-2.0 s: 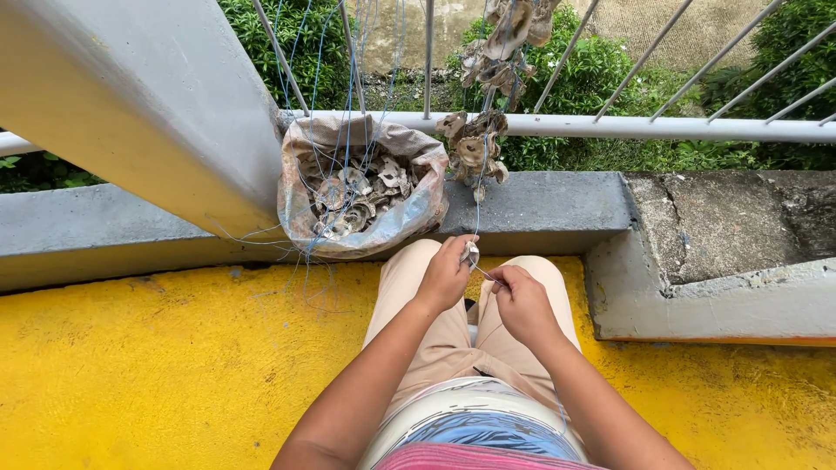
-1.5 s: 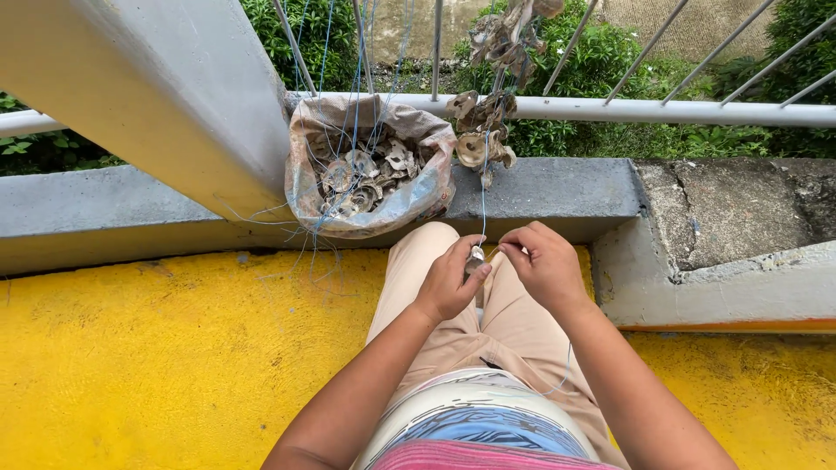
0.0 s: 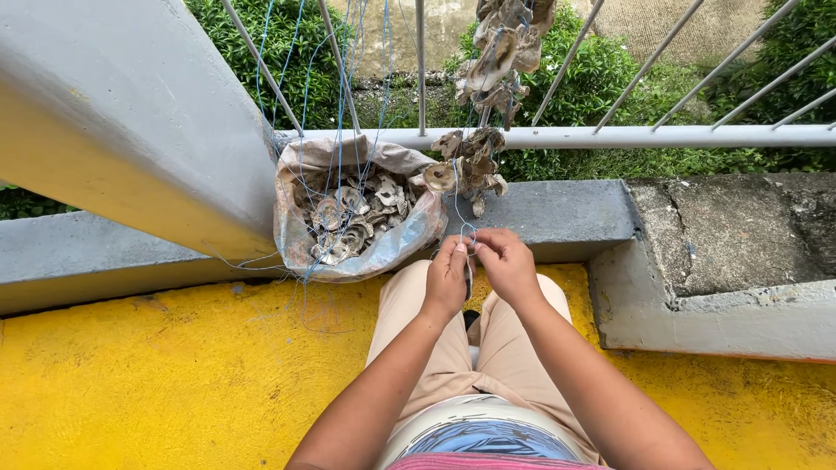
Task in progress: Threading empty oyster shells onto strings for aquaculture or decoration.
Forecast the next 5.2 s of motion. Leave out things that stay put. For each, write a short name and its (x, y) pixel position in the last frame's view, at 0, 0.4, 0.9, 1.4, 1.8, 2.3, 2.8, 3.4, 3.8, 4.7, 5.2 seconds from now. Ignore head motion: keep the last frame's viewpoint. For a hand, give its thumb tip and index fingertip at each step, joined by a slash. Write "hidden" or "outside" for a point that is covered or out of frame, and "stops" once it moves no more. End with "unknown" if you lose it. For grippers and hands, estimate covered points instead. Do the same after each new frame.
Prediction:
small white oyster shell: (468, 277) (470, 286) (458, 255) (448, 232) (472, 246) (481, 242) (467, 232) (457, 221) (449, 213) (452, 173) (452, 173)
blue string with shells: (465, 228) (477, 231) (472, 228) (469, 247) (473, 227) (474, 231) (530, 250) (522, 243) (498, 234) (457, 214) (462, 217)
left hand: (462, 246)/(472, 247) (468, 249)/(475, 245) (459, 203)/(469, 205) (431, 178)/(443, 190) (463, 200)/(472, 208) (468, 190)/(473, 197) (446, 175)/(456, 184) (459, 193)/(470, 200) (458, 210)/(462, 220) (345, 223)/(346, 220) (407, 219)/(402, 199)
right hand: (480, 245)/(477, 238) (496, 226)/(494, 239) (482, 239)/(476, 246) (497, 291)/(492, 291) (480, 287)/(478, 292) (492, 270)/(489, 276) (561, 257)/(554, 273) (488, 227)/(476, 235) (563, 223)/(555, 218) (487, 212)/(486, 210) (501, 210)/(500, 209)

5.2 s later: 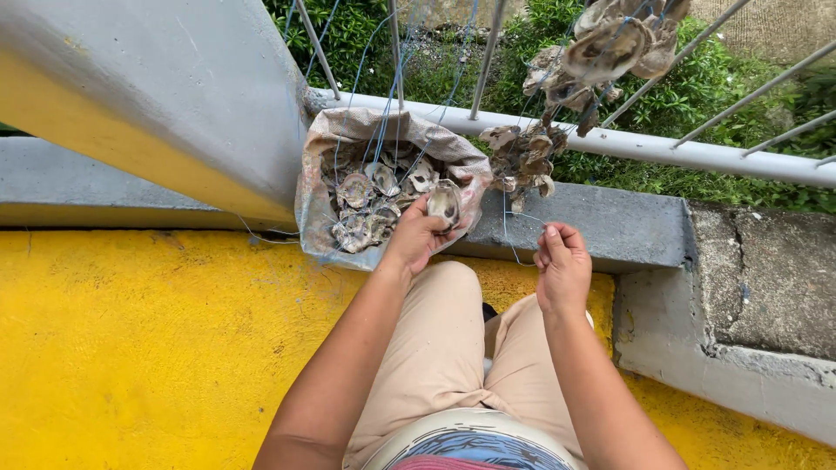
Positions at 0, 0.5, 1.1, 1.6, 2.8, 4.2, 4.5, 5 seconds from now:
round gray oyster shell: (444, 202) (507, 246) (512, 254) (509, 270) (504, 288) (503, 294) stops
blue string with shells: (507, 228) (504, 208) (504, 214) (510, 226) (512, 249) (511, 247) (508, 244) (500, 245)
left hand: (443, 219)/(443, 193) (510, 241)/(514, 225) (517, 246)/(520, 236) (513, 261)/(512, 255) (515, 295)/(513, 272) (516, 284)/(512, 275) (512, 282)/(516, 275) (507, 281)/(503, 282)
right hand: (554, 230)/(553, 229) (541, 236)/(537, 237) (527, 242)/(521, 239) (522, 259)/(520, 243) (609, 236)/(605, 234) (530, 266)/(527, 268) (521, 270)/(515, 266) (513, 275)/(509, 262)

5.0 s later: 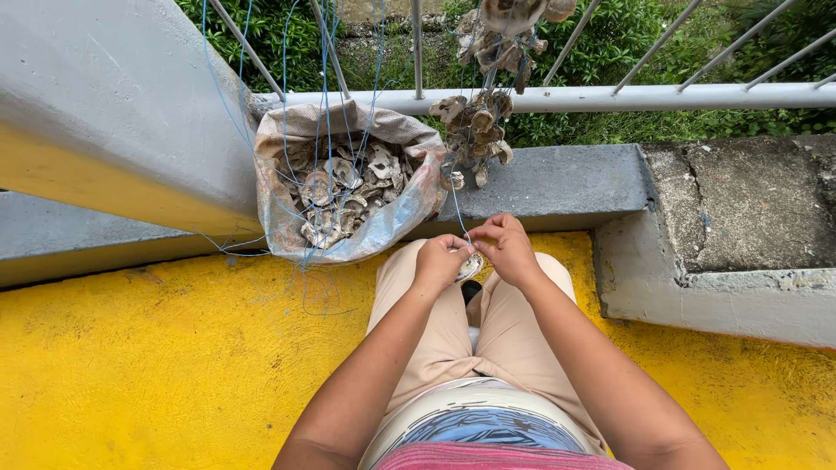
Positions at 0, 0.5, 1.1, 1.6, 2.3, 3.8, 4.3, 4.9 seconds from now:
round gray oyster shell: (469, 264) (465, 263) (466, 263) (472, 260) (468, 262) (452, 231) (446, 238) (475, 263)
blue string with shells: (460, 217) (460, 218) (462, 221) (461, 217) (460, 219) (448, 205) (445, 205) (458, 225)
left hand: (473, 249)/(470, 251) (466, 248)/(459, 245) (468, 248)/(461, 245) (474, 247)/(464, 240) (467, 252)/(458, 239) (448, 214)/(450, 210) (441, 210)/(443, 212) (458, 238)/(459, 237)
right hand: (477, 242)/(472, 231) (489, 236)/(483, 237) (498, 219)/(498, 220) (481, 234)/(482, 226) (491, 217)/(491, 217) (465, 249)/(459, 227) (469, 250)/(465, 247) (507, 224)/(501, 236)

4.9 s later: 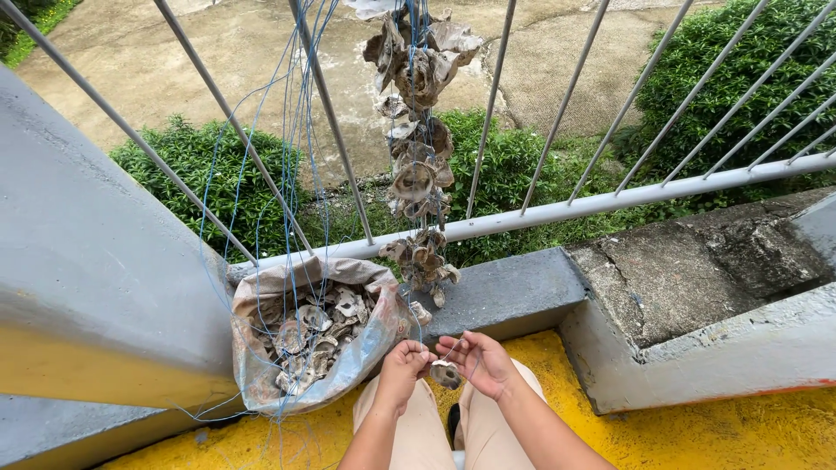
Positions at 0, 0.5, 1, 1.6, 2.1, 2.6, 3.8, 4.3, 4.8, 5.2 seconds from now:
round gray oyster shell: (445, 373) (415, 378) (436, 380) (436, 392) (426, 386) (420, 395) (426, 380) (431, 377) (432, 378) (424, 368)
blue string with shells: (423, 339) (405, 339) (420, 336) (430, 337) (429, 343) (420, 346) (421, 339) stops
left hand: (426, 352)/(427, 351) (401, 348)/(404, 343) (422, 348)/(424, 342) (433, 368)/(418, 358) (421, 358)/(401, 345) (423, 367)/(427, 369) (425, 347)/(427, 346) (425, 347)/(424, 346) (430, 339)/(433, 338) (416, 325)/(421, 330)
right hand: (466, 330)/(463, 343) (451, 338)/(433, 338) (467, 327)/(440, 331) (426, 353)/(424, 355) (432, 335)/(425, 334) (434, 365)/(431, 365) (435, 360)/(425, 356) (432, 352)/(428, 354) (432, 346)/(432, 350) (433, 360)/(429, 356)

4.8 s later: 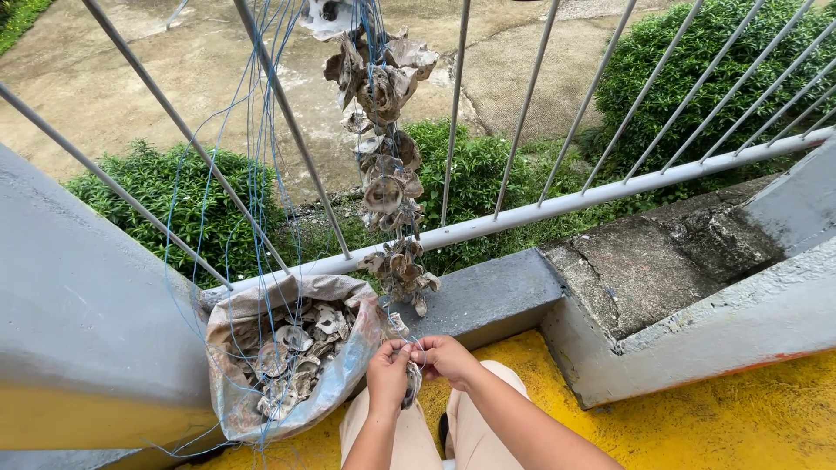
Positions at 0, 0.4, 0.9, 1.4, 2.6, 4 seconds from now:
round gray oyster shell: (410, 383) (404, 373) (403, 343) (406, 348) (395, 318) (395, 318)
blue string with shells: (409, 343) (405, 342) (409, 332) (418, 357) (418, 364) hidden
bunch of loose blue strings: (259, 255) (259, 255) (259, 255) (259, 255) (256, 151) (272, 263)
left hand: (409, 344)/(411, 343) (394, 331)/(400, 336) (394, 313)/(401, 314) (392, 307)/(390, 310) (303, 49)/(316, 44) (384, 404)/(385, 407)
right hand: (411, 351)/(412, 355) (412, 365)/(408, 361) (425, 339)/(423, 349) (443, 351)/(449, 367) (440, 348)/(440, 329) (455, 342)/(451, 339)

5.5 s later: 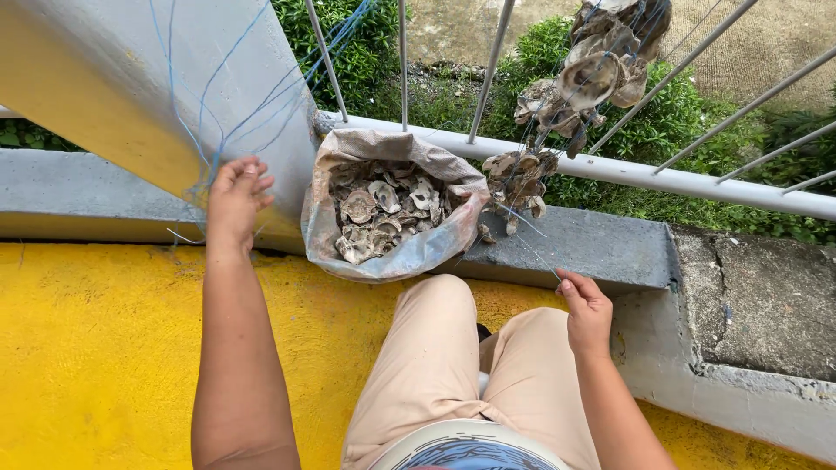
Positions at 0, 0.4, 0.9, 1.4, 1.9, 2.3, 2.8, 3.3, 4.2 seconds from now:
pale oval oyster shell: hidden hidden hidden hidden (465, 210) (502, 246) (508, 254) (501, 261) (512, 298)
blue string: (533, 248) (513, 272) (517, 260) (513, 263) (528, 265) (532, 289) (538, 289) (533, 279) (508, 294)
bunch of loose blue strings: (229, 137) (380, 111) stops
left hand: (264, 174)/(263, 166) (393, 205)/(397, 202) (390, 209)/(391, 208) (392, 210)/(391, 209) (467, 215)/(466, 198) (506, 245)/(507, 216) (513, 252)/(515, 226) (508, 249)/(529, 240) (520, 277)/(528, 275)
right hand: (564, 282)/(559, 272) (544, 284)/(538, 276) (557, 280)/(556, 269) (568, 269)/(559, 254) (575, 256)/(573, 244) (562, 269)/(558, 262) (558, 270)/(555, 262) (558, 273)/(554, 266) (527, 299)/(530, 268)

